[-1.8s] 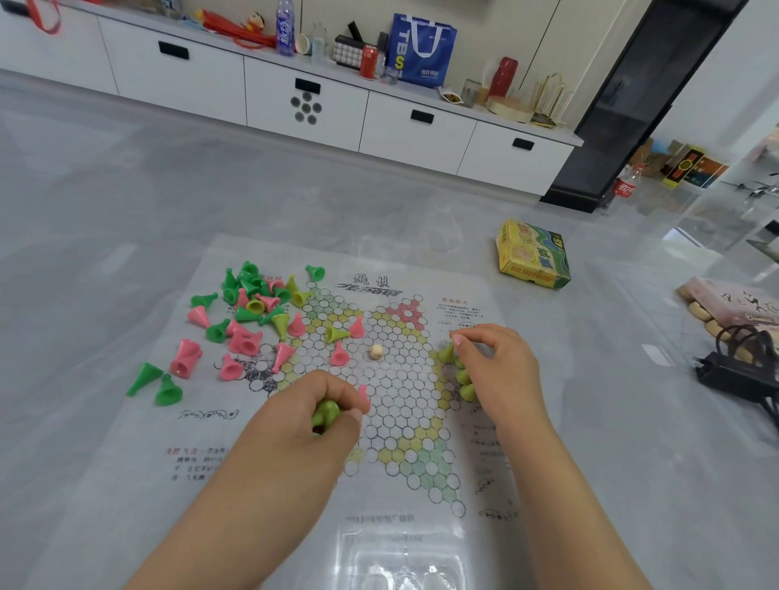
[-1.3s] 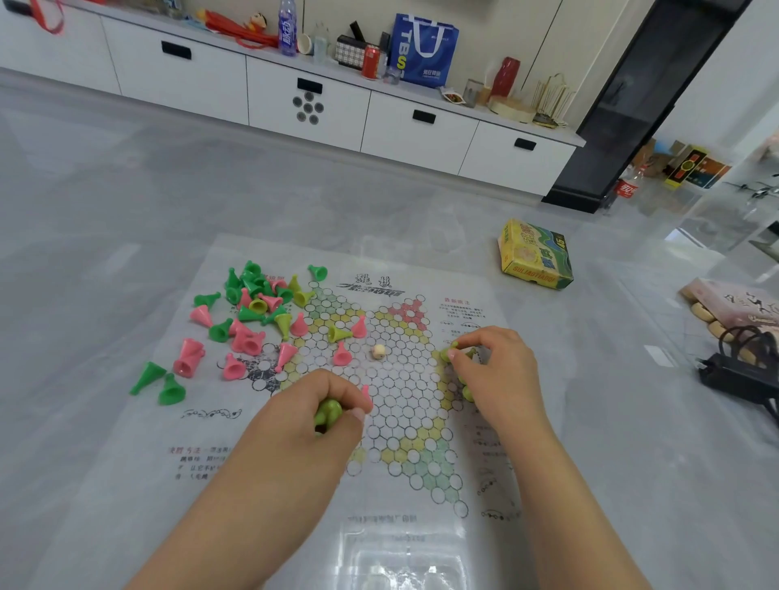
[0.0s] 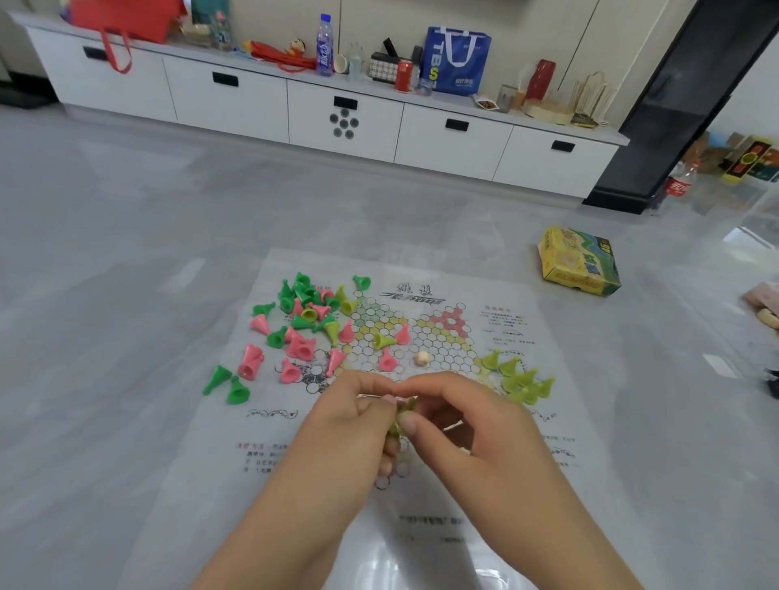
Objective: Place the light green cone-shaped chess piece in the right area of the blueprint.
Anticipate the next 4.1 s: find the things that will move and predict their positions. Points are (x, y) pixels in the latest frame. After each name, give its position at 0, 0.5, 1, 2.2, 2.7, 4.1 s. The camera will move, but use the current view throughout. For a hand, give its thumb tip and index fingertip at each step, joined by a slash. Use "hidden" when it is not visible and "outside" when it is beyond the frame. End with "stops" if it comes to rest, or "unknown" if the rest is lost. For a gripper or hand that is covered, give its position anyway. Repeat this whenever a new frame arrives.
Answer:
light green cone piece: (402, 414) (408, 426) (399, 417) (504, 367) (494, 373) hidden
light green cone piece: hidden hidden hidden (388, 396) (388, 396) (385, 415)
left hand: (386, 391)/(405, 383) (393, 389)/(401, 371) (375, 381)/(390, 359) (376, 369)/(391, 351) (378, 365)/(390, 350) (392, 369)/(401, 362)
right hand: (392, 417)/(372, 397) (407, 405)/(398, 413) (402, 402)/(392, 410) (503, 352)/(501, 361) (493, 356)/(490, 364) (403, 387)/(398, 391)

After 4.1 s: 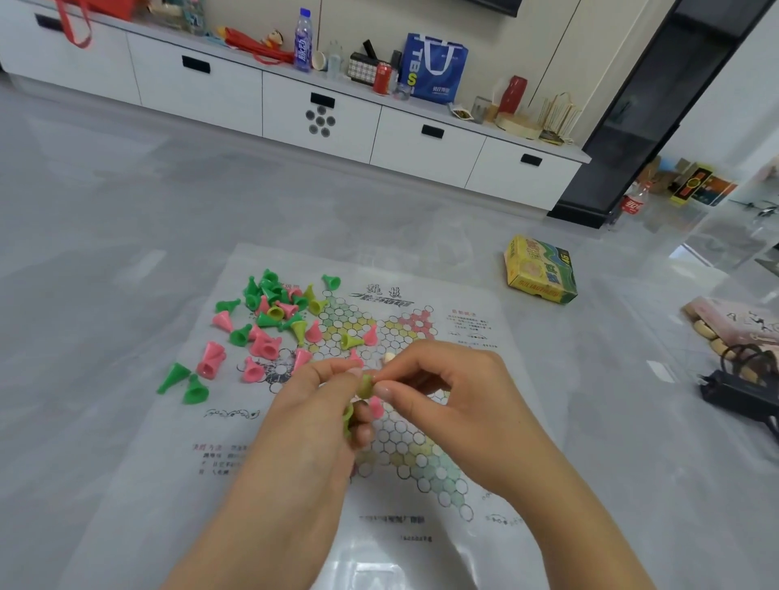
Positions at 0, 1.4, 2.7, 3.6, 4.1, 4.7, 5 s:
light green cone piece: (364, 387) (462, 390) hidden hidden hidden hidden hidden
light green cone piece: (348, 415) (389, 405) (463, 404) (465, 409) hidden hidden hidden
light green cone piece: (315, 307) (315, 307) (315, 307) (315, 307) (315, 307) (322, 296) (325, 290)
left hand: (358, 369)/(367, 362) (414, 388)/(399, 381) (373, 363)/(386, 353) (369, 365)/(390, 354) (327, 342)/(348, 348) (260, 313)/(281, 314) (251, 310)/(275, 304)
right hand: (367, 387)/(362, 391) (467, 372)/(461, 380) (472, 390)/(470, 401) (473, 391)/(469, 398) (333, 325)/(326, 305) (312, 304)/(295, 275) (317, 293)/(313, 281)

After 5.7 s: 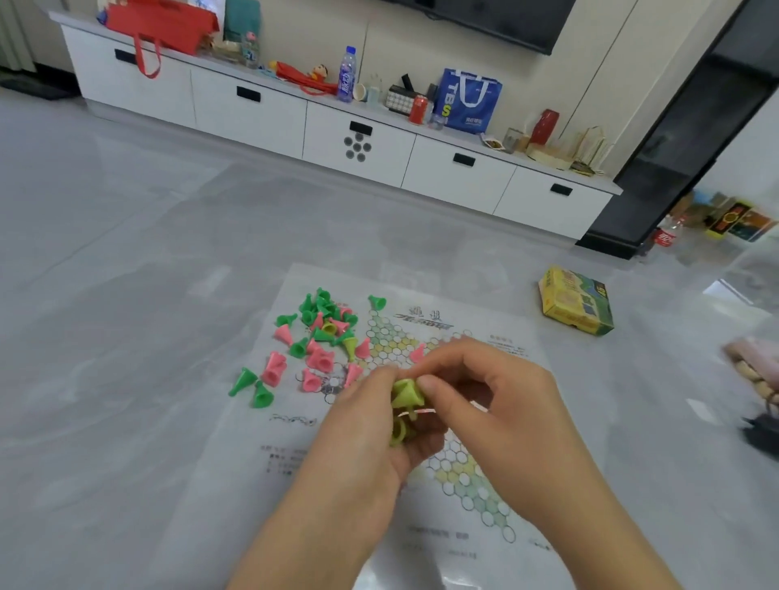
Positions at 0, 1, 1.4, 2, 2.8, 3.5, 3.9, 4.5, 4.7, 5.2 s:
light green cone piece: (407, 394) (538, 426) (510, 437) (567, 417) (504, 386) (493, 388) hidden hidden hidden hidden
light green cone piece: (398, 429) hidden hidden (457, 457) hidden hidden hidden hidden hidden hidden
left hand: (401, 365)/(444, 370) (518, 427)/(539, 397) (523, 425)/(512, 416) (469, 389)/(498, 412) (430, 407)/(447, 415) (458, 506)/(426, 498) (458, 509)/(417, 498) stops
right hand: (411, 385)/(399, 383) (540, 429)/(522, 425) (524, 421)/(519, 424) (577, 407)/(572, 417) (497, 361)/(494, 371) (494, 361)/(490, 364) (490, 360)/(486, 366) stops

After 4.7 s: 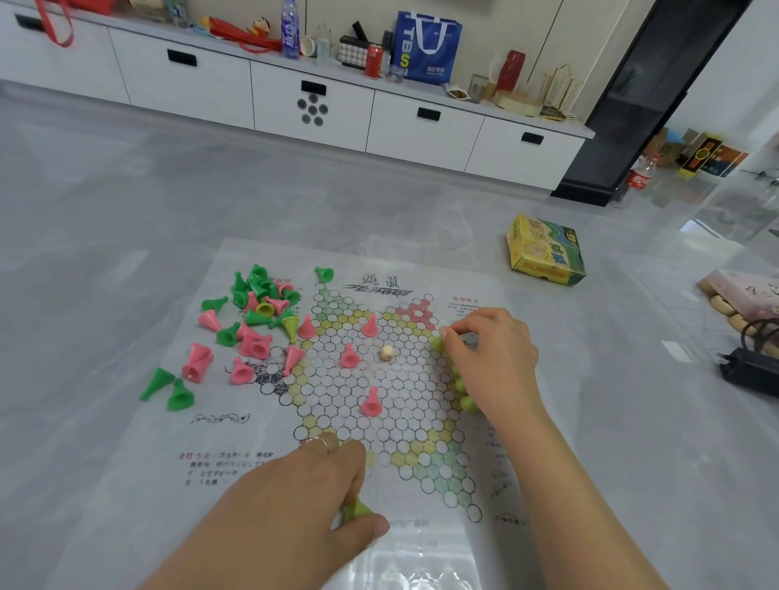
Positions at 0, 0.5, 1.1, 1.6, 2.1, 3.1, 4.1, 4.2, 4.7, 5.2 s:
light green cone piece: (355, 511) (355, 512) (335, 412) (378, 378) (451, 325) (446, 359) hidden hidden hidden hidden
light green cone piece: hidden hidden (303, 410) (313, 406) (302, 384) (315, 391) (339, 403) (337, 401) hidden hidden
left hand: (408, 500)/(356, 495) (407, 501)/(355, 496) (381, 395)/(345, 403) (380, 388)/(385, 404) (327, 344)/(341, 354) (315, 373)/(335, 368) (370, 386)/(347, 392) (373, 386)/(352, 384) unknown
right hand: (449, 325)/(445, 327) (448, 330)/(446, 332) (441, 304)/(427, 305) (376, 376)/(353, 374) (458, 309)/(456, 318) (451, 342)/(445, 347) (351, 395)/(337, 397) (347, 389)/(338, 397) unknown

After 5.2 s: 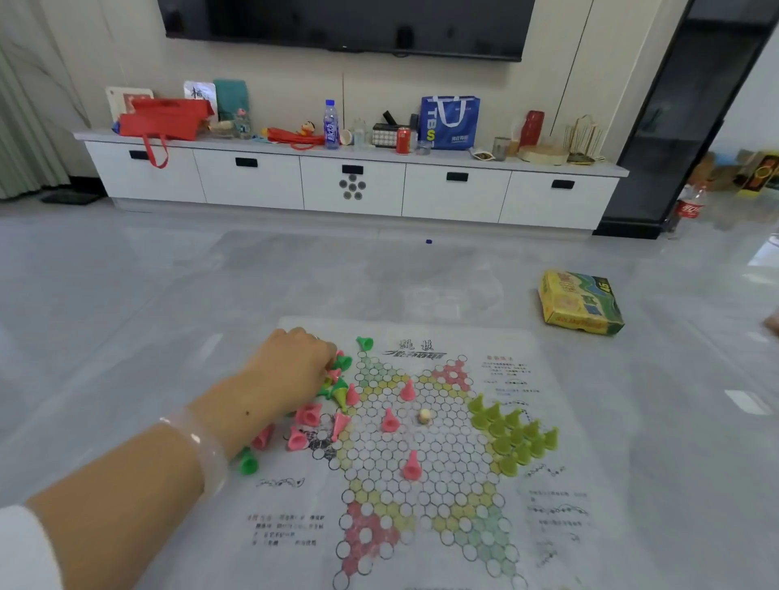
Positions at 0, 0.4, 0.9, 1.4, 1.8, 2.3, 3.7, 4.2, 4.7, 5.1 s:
light green cone piece: hidden hidden hidden hidden hidden (505, 390) (487, 436) (484, 437) (485, 439) hidden
light green cone piece: (340, 395) (340, 395) (340, 395) (341, 418) (342, 437) (344, 463) (390, 452) (385, 451) (384, 449) (402, 448)

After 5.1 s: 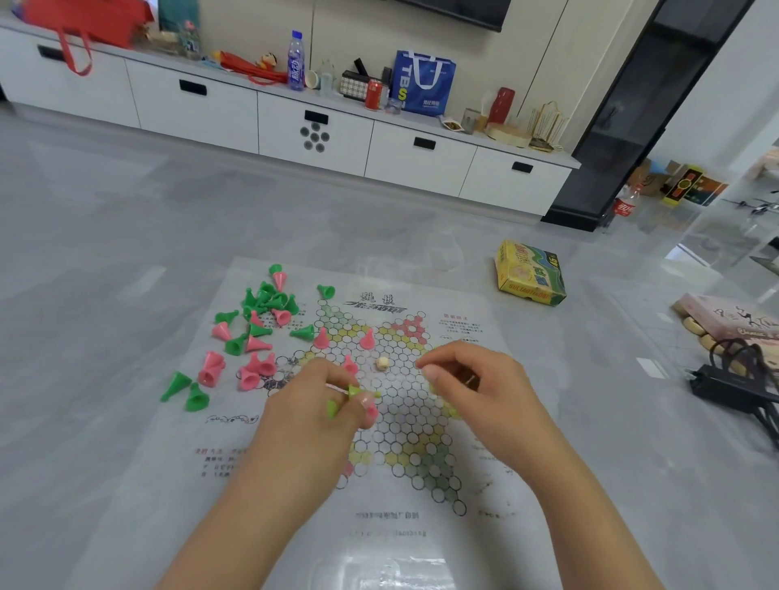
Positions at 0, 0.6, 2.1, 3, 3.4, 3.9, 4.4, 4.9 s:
light green cone piece: (359, 392) (375, 396) (444, 397) stops
light green cone piece: (331, 408) (350, 416) hidden hidden hidden hidden hidden (386, 400)
left hand: (361, 375)/(359, 378) (376, 380)/(383, 379) (393, 377)/(397, 388) (395, 379)/(401, 383) (396, 380)/(400, 383) (398, 377)/(401, 380) (377, 391)/(386, 388) (398, 378)/(395, 406)
right hand: (423, 365)/(412, 367) (388, 387)/(380, 393) (446, 381)/(443, 389) (444, 382)/(439, 392) (446, 383)/(440, 391) (447, 383)/(441, 392) (486, 394)/(482, 405) (477, 424)/(478, 423)

